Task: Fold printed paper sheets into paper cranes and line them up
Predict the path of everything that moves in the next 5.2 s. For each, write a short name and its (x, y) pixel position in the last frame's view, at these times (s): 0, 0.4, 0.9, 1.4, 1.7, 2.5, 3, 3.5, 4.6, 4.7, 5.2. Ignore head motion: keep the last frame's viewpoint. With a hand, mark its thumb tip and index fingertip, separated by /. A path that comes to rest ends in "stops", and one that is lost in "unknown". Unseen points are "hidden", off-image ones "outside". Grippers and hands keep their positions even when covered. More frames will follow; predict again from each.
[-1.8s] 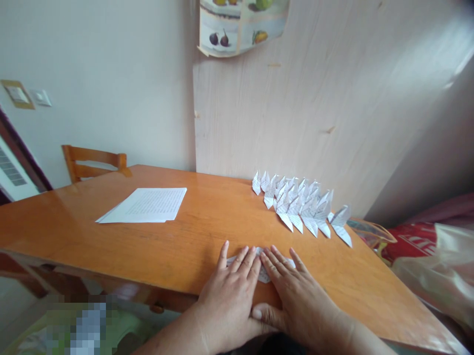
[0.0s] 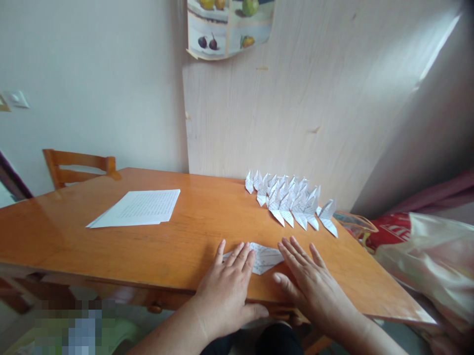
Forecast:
partly folded printed paper crane: (256, 258) (256, 258) (258, 259) (260, 282) (258, 274) (252, 257) (254, 261) (253, 263) (250, 258) stops
left hand: (270, 316)/(258, 254) (269, 314)/(259, 253) (269, 319)/(259, 254) (261, 313)/(264, 277) (253, 278)/(260, 268) (246, 249)/(245, 241) (240, 274)/(252, 267) (237, 275)/(252, 266) (241, 267)/(242, 271) (242, 264)/(240, 270) (241, 260)/(238, 265)
right hand: (276, 279)/(278, 248) (261, 282)/(261, 252) (285, 261)/(283, 244) (286, 263)/(283, 247) (288, 263)/(284, 246) (296, 261)/(291, 246) (289, 271)/(279, 255) (271, 276)/(258, 270) (262, 265)/(264, 277) (262, 263)/(265, 275) (262, 262)/(267, 271)

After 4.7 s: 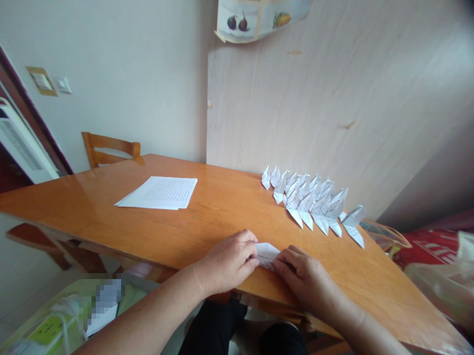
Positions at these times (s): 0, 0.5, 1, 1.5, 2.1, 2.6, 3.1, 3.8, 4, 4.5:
left hand: (257, 259)/(255, 266) (256, 256)/(252, 260) (255, 256)/(251, 259) (254, 256)/(250, 260) (259, 256)/(251, 259) (256, 258)/(255, 255) (252, 257)/(255, 255) (256, 271)/(275, 257) (259, 272)/(274, 257) (267, 276)/(276, 273)
right hand: (277, 262)/(280, 274) (278, 261)/(282, 271) (276, 260)/(282, 271) (275, 263)/(281, 271) (274, 263)/(281, 272) (274, 265)/(280, 270) (275, 264)/(279, 267) (275, 262)/(279, 267) (275, 263)/(280, 267) (285, 267)/(295, 272)

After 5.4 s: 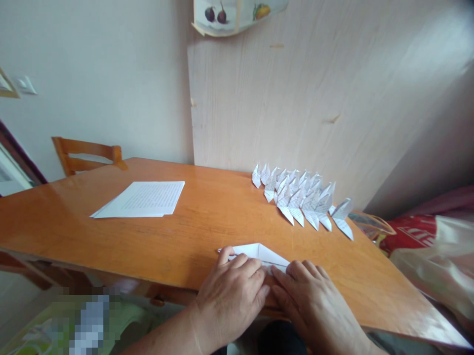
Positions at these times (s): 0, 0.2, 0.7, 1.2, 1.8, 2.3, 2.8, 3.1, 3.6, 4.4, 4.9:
left hand: (269, 286)/(266, 287) (270, 286)/(267, 286) (274, 300)/(272, 274) (258, 270)/(263, 266) (239, 259)/(258, 259) (249, 263)/(250, 266) (248, 265)/(251, 269) (246, 264)/(252, 268) (245, 267)/(255, 264) (242, 265)/(244, 269) (249, 260)/(245, 267)
right hand: (276, 289)/(272, 283) (276, 287)/(273, 285) (287, 287)/(276, 272) (255, 334)/(252, 301) (277, 281)/(263, 269) (272, 276)/(259, 270) (268, 270)/(267, 261) (284, 264)/(282, 261) (267, 274)/(260, 270) (267, 265)/(265, 276) (266, 261)/(266, 266)

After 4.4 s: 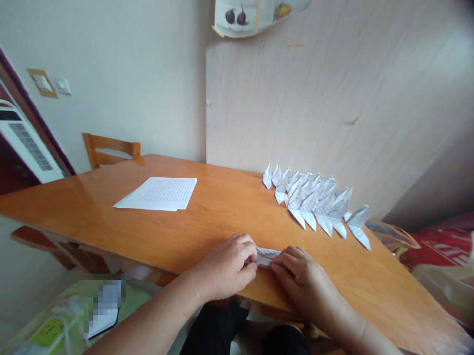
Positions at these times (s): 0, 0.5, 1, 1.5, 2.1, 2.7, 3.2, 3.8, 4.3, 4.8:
left hand: (251, 263)/(254, 267) (258, 260)/(254, 266) (255, 259)/(254, 263) (257, 256)/(259, 259) (257, 256)/(258, 261) (256, 255)/(264, 260) (256, 256)/(266, 259) (257, 257)/(265, 258) (257, 257)/(260, 257) (253, 252)/(259, 255)
right hand: (276, 266)/(274, 276) (275, 262)/(275, 267) (276, 263)/(276, 267) (276, 263)/(275, 267) (276, 262)/(277, 266) (276, 264)/(277, 266) (279, 264)/(290, 268) (293, 260)/(288, 250) (256, 315)/(260, 256) (250, 324)/(260, 256)

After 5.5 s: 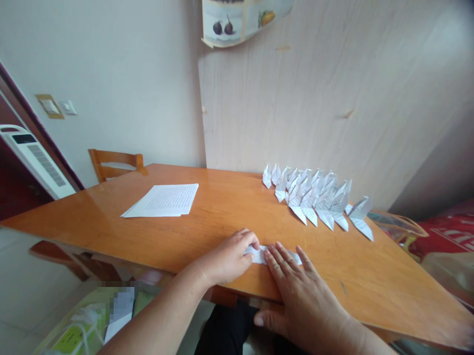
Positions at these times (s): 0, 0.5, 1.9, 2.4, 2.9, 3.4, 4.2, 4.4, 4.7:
partly folded printed paper crane: (261, 255) (260, 255) (269, 257) (271, 257) (267, 256) (269, 255) (255, 208) (260, 204) (267, 209)
left hand: (249, 254)/(259, 252) (246, 252)/(259, 251) (260, 259)/(266, 255) (260, 258)/(266, 256) (259, 259)/(265, 257) (256, 258)/(264, 251) (262, 208)/(254, 201) (268, 204)/(259, 201) (269, 205)/(265, 208)
right hand: (257, 321)/(263, 254) (259, 319)/(263, 254) (290, 332)/(288, 262) (292, 302)/(294, 255) (264, 302)/(269, 253) (305, 275)/(304, 251) (280, 201)/(276, 198) (269, 199)/(264, 209) (272, 203)/(272, 213)

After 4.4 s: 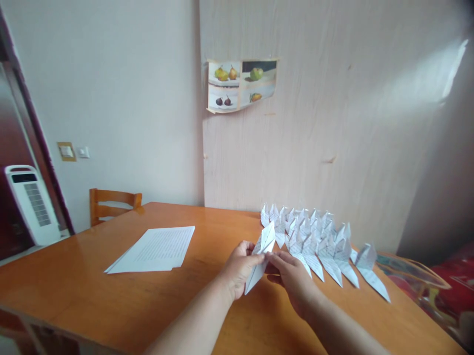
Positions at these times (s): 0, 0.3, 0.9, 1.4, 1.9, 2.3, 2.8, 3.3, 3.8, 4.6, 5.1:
partly folded printed paper crane: (261, 256) (268, 263) (269, 267) (270, 268) (267, 275) (266, 289) (266, 298) (266, 298) (267, 297) (267, 289) (266, 296)
left hand: (269, 257)/(259, 251) (270, 259)/(266, 260) (270, 261)/(265, 266) (271, 262)/(265, 269) (266, 268)/(263, 261) (261, 280)/(259, 271) (258, 285)/(265, 287) (251, 295)/(265, 288) (256, 298)/(265, 290) (261, 286)/(263, 290) (254, 288)/(263, 289)
right hand: (269, 251)/(265, 262) (273, 256)/(274, 268) (271, 257)/(272, 269) (272, 259)/(274, 272) (269, 263)/(272, 279) (273, 276)/(281, 290) (277, 286)/(271, 288) (284, 300)/(272, 293) (286, 304)/(272, 291) (286, 302)/(274, 297) (282, 297)/(273, 305)

